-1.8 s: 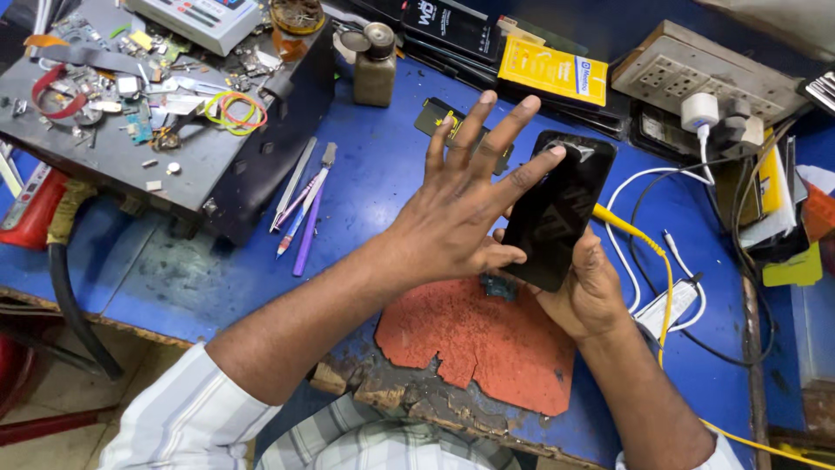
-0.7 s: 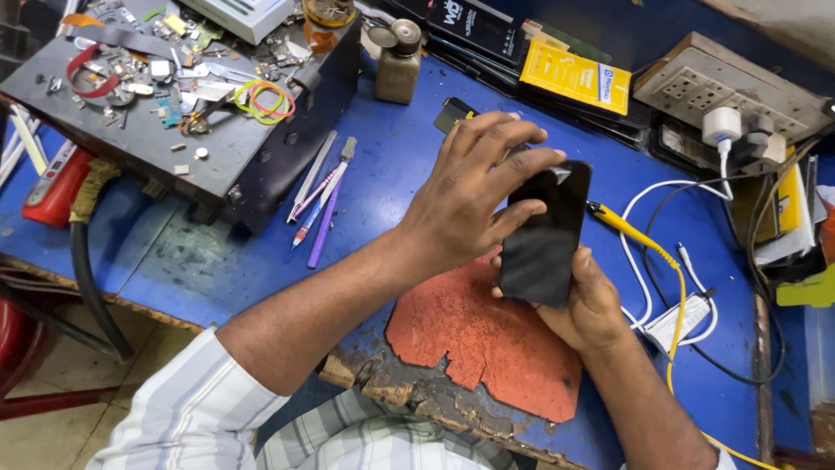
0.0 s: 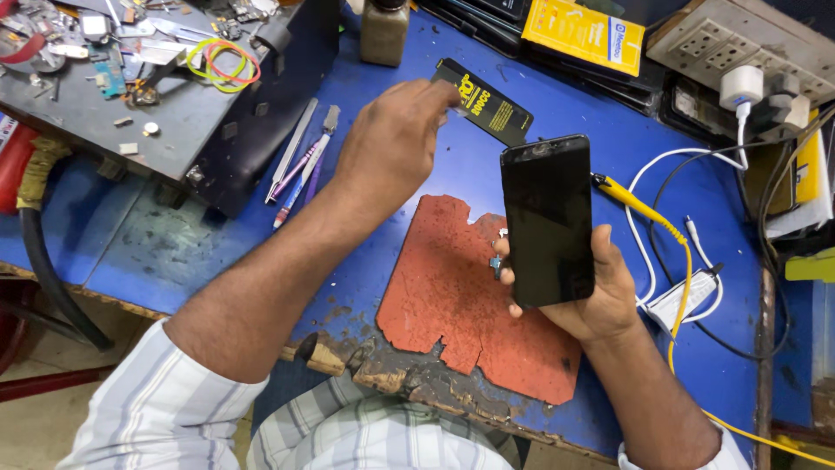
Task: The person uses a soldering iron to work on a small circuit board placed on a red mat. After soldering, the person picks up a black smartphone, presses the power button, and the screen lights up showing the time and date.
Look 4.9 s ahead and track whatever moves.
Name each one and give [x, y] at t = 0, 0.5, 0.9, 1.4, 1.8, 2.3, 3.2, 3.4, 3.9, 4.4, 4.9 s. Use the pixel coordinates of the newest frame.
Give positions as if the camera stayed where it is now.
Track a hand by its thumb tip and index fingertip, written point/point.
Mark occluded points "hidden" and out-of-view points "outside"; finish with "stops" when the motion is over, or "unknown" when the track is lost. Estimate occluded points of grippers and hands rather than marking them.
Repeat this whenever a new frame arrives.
black smartphone: [548, 222] [546, 223] [531, 243] [524, 248] [523, 248] [550, 230] [488, 253] [485, 261] [451, 291] [443, 307] [431, 304]
small clear plastic strip: [459, 112] [430, 111] [408, 109] stops
left hand: [443, 112]/[454, 99] [450, 113]/[448, 110] [498, 171]/[518, 166] [495, 175]/[514, 174] [490, 178]/[507, 175] [358, 142]/[378, 136] [241, 319]/[241, 307] [354, 311]/[373, 259] [391, 284]/[467, 293] [379, 294]/[469, 309] [368, 293]/[458, 311]
right hand: [613, 226]/[520, 212] [612, 227]/[519, 216] [588, 228]/[501, 211] [579, 236]/[498, 215] [574, 235]/[493, 217] [578, 213]/[547, 202] [493, 259]/[501, 215] [490, 269]/[502, 222] [473, 288]/[519, 230] [513, 282]/[520, 262] [478, 315]/[486, 307]

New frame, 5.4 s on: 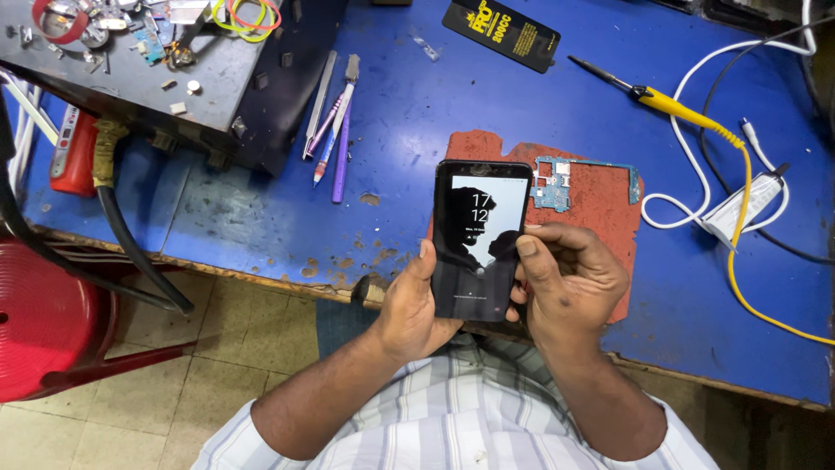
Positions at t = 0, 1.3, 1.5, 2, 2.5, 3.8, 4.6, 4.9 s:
black smartphone: [479, 240] [497, 236] [497, 236] [491, 239] [501, 233] [486, 239] [475, 247] [480, 249]
left hand: [417, 238]/[501, 242] [442, 234]/[512, 250] [438, 236]/[511, 246] [433, 235]/[511, 239] [446, 234]/[514, 242] [450, 197]/[520, 226] [416, 205]/[505, 227] [421, 208]/[509, 230]
right hand: [526, 241]/[533, 234] [541, 236]/[549, 231] [541, 236]/[550, 231] [538, 240]/[542, 234] [546, 234]/[565, 229] [523, 248]/[543, 225] [520, 239]/[521, 234] [524, 241]/[528, 235]

